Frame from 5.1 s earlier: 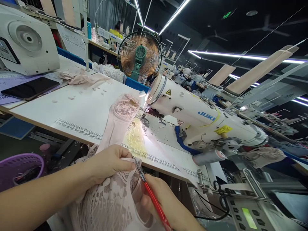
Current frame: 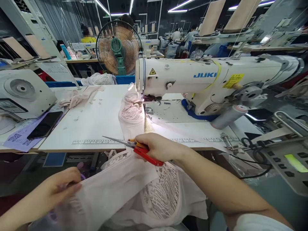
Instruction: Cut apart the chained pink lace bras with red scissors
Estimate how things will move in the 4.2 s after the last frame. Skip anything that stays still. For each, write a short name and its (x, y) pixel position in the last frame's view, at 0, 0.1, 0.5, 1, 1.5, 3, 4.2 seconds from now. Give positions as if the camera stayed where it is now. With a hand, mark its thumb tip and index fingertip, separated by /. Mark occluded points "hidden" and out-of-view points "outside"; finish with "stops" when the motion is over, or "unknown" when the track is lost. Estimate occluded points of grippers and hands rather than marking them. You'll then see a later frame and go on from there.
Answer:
red-handled scissors: (137, 148) (131, 149) (122, 148) (124, 144) (122, 148) hidden (216, 160)
pink lace bra: (135, 192) (137, 192) (136, 190) (142, 187) (144, 189) (122, 190) (141, 198)
right hand: (138, 157)/(146, 149) (137, 156)/(142, 149) (132, 156)/(135, 150) (133, 154)/(133, 152) (133, 158)/(136, 153) unknown

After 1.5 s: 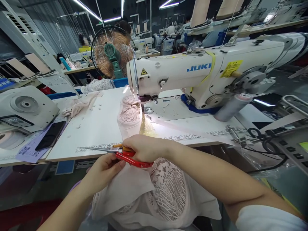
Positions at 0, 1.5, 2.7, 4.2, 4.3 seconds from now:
red-handled scissors: (120, 153) hidden (217, 157) (175, 185) (181, 179)
pink lace bra: (144, 192) (123, 194) (142, 202) (130, 214) (130, 212)
left hand: (127, 160)/(129, 162) (112, 160)/(109, 169) (118, 182)/(122, 185) (117, 170)/(114, 146) (121, 169)/(115, 144)

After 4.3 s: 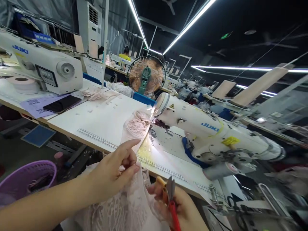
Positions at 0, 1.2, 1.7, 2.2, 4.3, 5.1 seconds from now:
red-handled scissors: (171, 202) (160, 186) (157, 188) (154, 186) (197, 220) (192, 215)
pink lace bra: (123, 205) (132, 196) (129, 197) (127, 198) (130, 198) (141, 192)
left hand: (133, 165)/(140, 143) (146, 170)/(136, 173) (145, 169)/(139, 171) (141, 171)/(131, 171) unknown
right hand: (154, 201)/(154, 199) (157, 198)/(157, 196) (150, 198)/(159, 198) (145, 189)/(153, 199) (179, 211)/(181, 210) (176, 207)/(179, 208)

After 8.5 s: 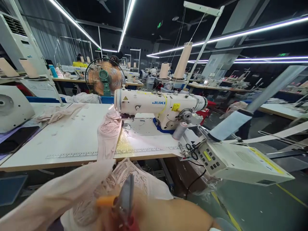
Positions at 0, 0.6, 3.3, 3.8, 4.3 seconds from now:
red-handled scissors: (124, 209) (175, 176) (115, 159) (105, 173) (113, 149)
pink lace bra: (87, 192) (120, 201) hidden hidden hidden
pink lace bra: (109, 130) (109, 130) (94, 176) (96, 186) (113, 199)
right hand: outside/(120, 230) (170, 178)/(175, 180) (114, 162)/(112, 159) (115, 181)/(113, 176) (117, 152)/(117, 149)

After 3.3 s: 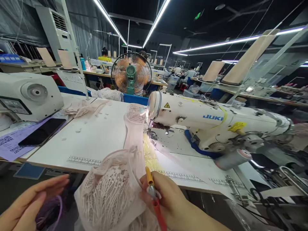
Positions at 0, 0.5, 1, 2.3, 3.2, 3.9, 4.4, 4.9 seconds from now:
red-handled scissors: (154, 196) (139, 217) (146, 172) (132, 175) (141, 210) (160, 213) (181, 218) (208, 196)
pink lace bra: (113, 189) (118, 208) (136, 225) (139, 227) (117, 229) (117, 229) outside outside
right hand: (150, 200)/(150, 197) outside (150, 177)/(153, 175) (140, 185)/(141, 180) outside unknown

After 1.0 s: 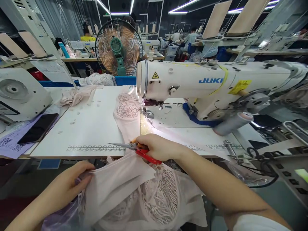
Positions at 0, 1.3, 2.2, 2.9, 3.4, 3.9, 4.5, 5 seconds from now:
red-handled scissors: (138, 150) (122, 155) (135, 182) (148, 183) (165, 184) (198, 161) (159, 187) (164, 189)
pink lace bra: (137, 192) (140, 194) (117, 201) (116, 202) (141, 223) (135, 206) (138, 214) (138, 220)
left hand: (92, 172)/(96, 170) (126, 165)/(125, 169) (112, 162)/(108, 167) (111, 165)/(107, 170) (134, 208)/(138, 191) (113, 184)/(117, 191) (103, 188)/(118, 180) (79, 196)/(76, 209)
right hand: (143, 154)/(145, 152) (133, 161)/(132, 157) (132, 199)/(145, 197) unknown

